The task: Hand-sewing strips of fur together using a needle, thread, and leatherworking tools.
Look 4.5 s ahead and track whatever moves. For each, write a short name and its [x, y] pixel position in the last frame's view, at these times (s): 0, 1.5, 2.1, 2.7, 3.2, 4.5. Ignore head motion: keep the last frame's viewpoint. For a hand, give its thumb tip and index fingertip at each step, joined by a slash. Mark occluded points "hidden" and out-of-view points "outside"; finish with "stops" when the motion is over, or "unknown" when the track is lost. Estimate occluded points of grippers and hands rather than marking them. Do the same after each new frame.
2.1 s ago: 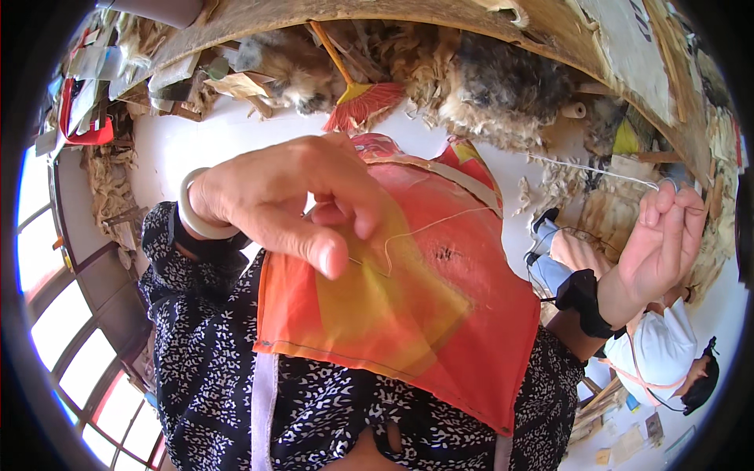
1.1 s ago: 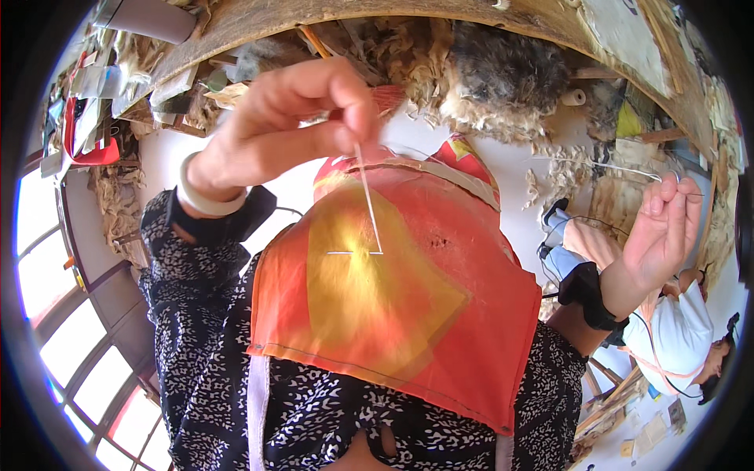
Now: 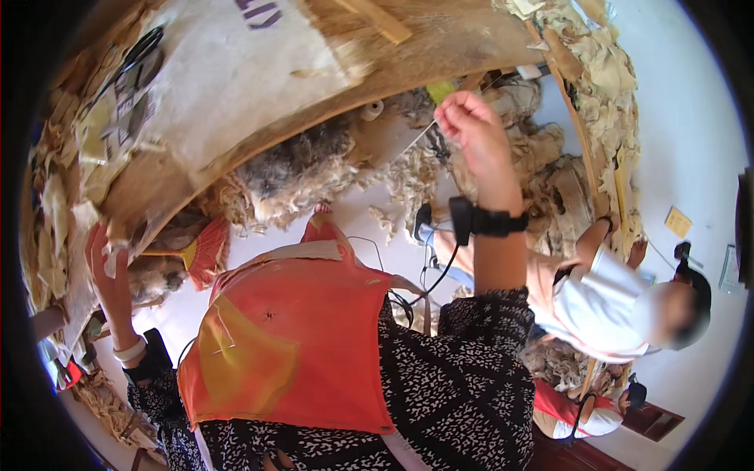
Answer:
loose length of white thread: [415, 141] [501, 64] [500, 67] hidden hidden hidden
left hand: [121, 253]/[105, 227] [117, 261]/[103, 252] [119, 256]/[106, 246] [133, 246]/[114, 230] [97, 265]/[89, 252] [87, 238]/[85, 223]
right hand: [456, 103]/[453, 99] [530, 77]/[532, 84] [523, 63]/[520, 61] [529, 90]/[529, 83] [219, 96]/[210, 88] [104, 192]/[98, 190]

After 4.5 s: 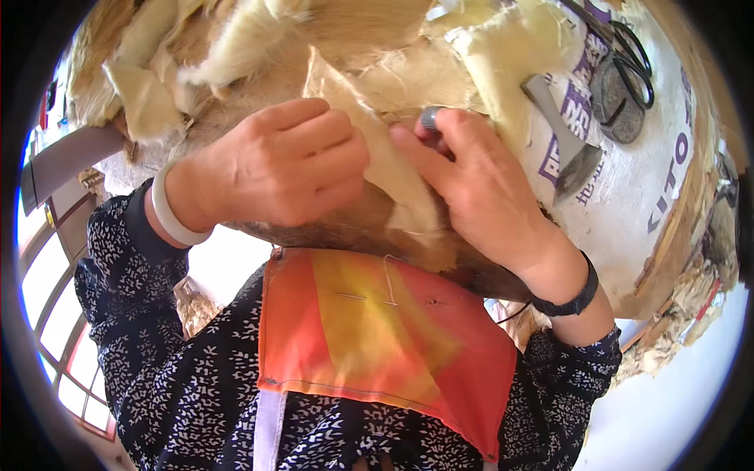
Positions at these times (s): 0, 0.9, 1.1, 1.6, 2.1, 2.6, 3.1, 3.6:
pale yellow flat hide piece: [507, 59] [507, 59] [527, 73] [398, 88] [372, 107] [360, 120] [358, 108] hidden
left hand: [319, 174]/[340, 158] [504, 54]/[511, 19] outside/[508, 24] [320, 197]/[351, 156] [335, 216]/[358, 151] [327, 210]/[334, 156] [309, 196]/[327, 138] [297, 180]/[330, 118]
right hand: [435, 169]/[414, 135] [583, 156]/[594, 152] [586, 144]/[589, 130] [486, 123]/[440, 85] [443, 142]/[387, 109] [429, 147]/[371, 123] [420, 143]/[361, 124] [380, 129]/[359, 111]

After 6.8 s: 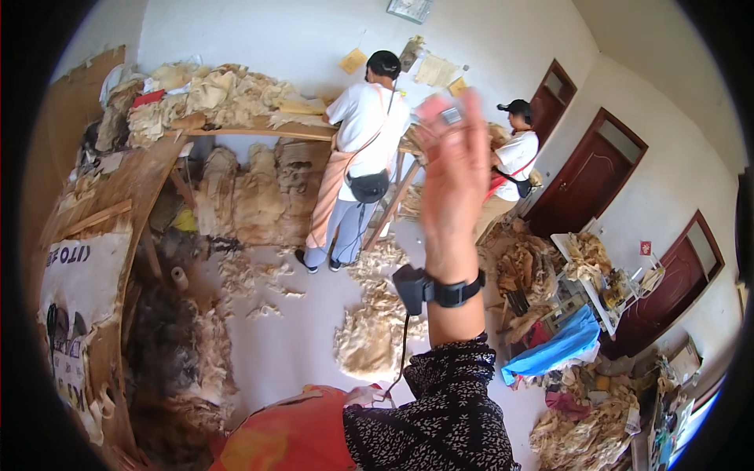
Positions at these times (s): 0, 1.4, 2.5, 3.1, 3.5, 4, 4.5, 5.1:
pale yellow flat hide piece: hidden [91, 423] [81, 397] [105, 418] [100, 422] stops
curved steel leather knife: [78, 326] [78, 326] [78, 326] [78, 326] [78, 326] [77, 334] [53, 302] hidden
right hand: [440, 137]/[451, 106] [96, 394]/[87, 399] [91, 396]/[83, 397] [106, 393]/[95, 413] [100, 400]/[98, 410] [81, 332]/[73, 329] unknown

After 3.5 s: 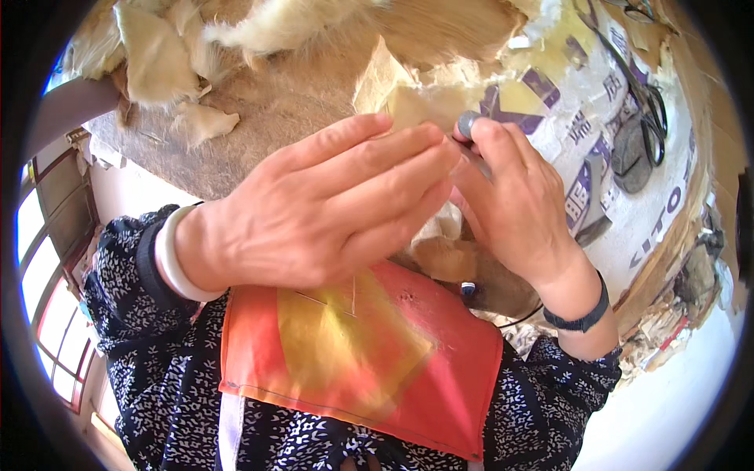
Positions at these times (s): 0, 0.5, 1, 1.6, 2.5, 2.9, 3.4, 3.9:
long tan fur strip with pale backing: [439, 230] [439, 230] [439, 230] [427, 197] [421, 200] [409, 221] [409, 263] [321, 213]
pale yellow flat hide piece: [419, 108] [414, 85] stops
curved steel leather knife: [593, 231] [592, 172] [658, 267] [503, 176] [461, 138] [474, 151] [404, 136] [579, 201]
left hand: [375, 220]/[436, 178] [361, 210]/[439, 151] [383, 222]/[429, 155] [431, 254]/[452, 215] [410, 218]/[418, 200] [405, 226]/[417, 215] [379, 253]/[392, 241] [267, 199]/[294, 169]
right hand: [458, 175]/[444, 141] [587, 183]/[604, 163] [701, 222]/[684, 213] [529, 107]/[473, 58] [421, 160]/[392, 148] [436, 167]/[410, 168] [387, 166]/[378, 152] [606, 122]/[565, 130]

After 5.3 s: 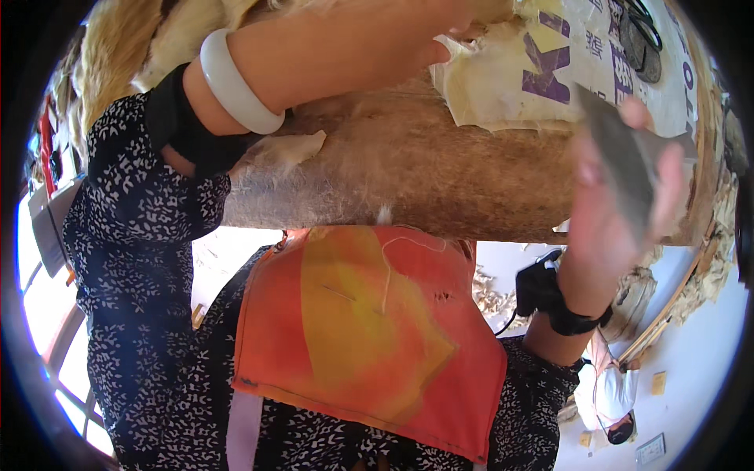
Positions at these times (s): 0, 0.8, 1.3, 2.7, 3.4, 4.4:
curved steel leather knife: [630, 159] [533, 165] [501, 163] [509, 151] [535, 135] [548, 127]
mauve thermos flask: [53, 224] [53, 224] [53, 224] [53, 224] [53, 224] [123, 188]
golden-brown fur piece: [489, 14] [532, 43] [509, 45] [502, 37] [479, 0] hidden
left hand: [426, 46]/[463, 28] [481, 72]/[476, 57] [447, 83]/[445, 77] [432, 74]/[454, 69] [439, 55]/[460, 27] [129, 203]/[108, 219]
right hand: [664, 153]/[627, 107] [473, 194]/[521, 122] [437, 170]/[493, 122] [420, 140]/[484, 113] [473, 111]/[503, 104] [537, 119]/[544, 115]

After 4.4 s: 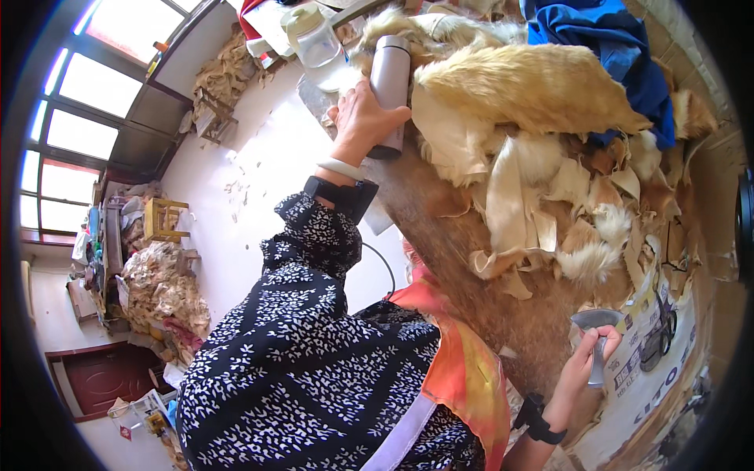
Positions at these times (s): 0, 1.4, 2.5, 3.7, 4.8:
mauve thermos flask: [389, 94] [248, 203] outside outside outside
clear bottle with cream lid: [313, 38] [313, 38] [352, 57] outside outside
left hand: [406, 116]/[363, 82] [315, 242]/[268, 164] [295, 7]/outside [318, 11]/outside [278, 111]/[280, 111]
right hand: [597, 330]/[597, 331] [259, 232]/[313, 176] [344, 81]/[383, 73] outside [270, 169]/[273, 170]

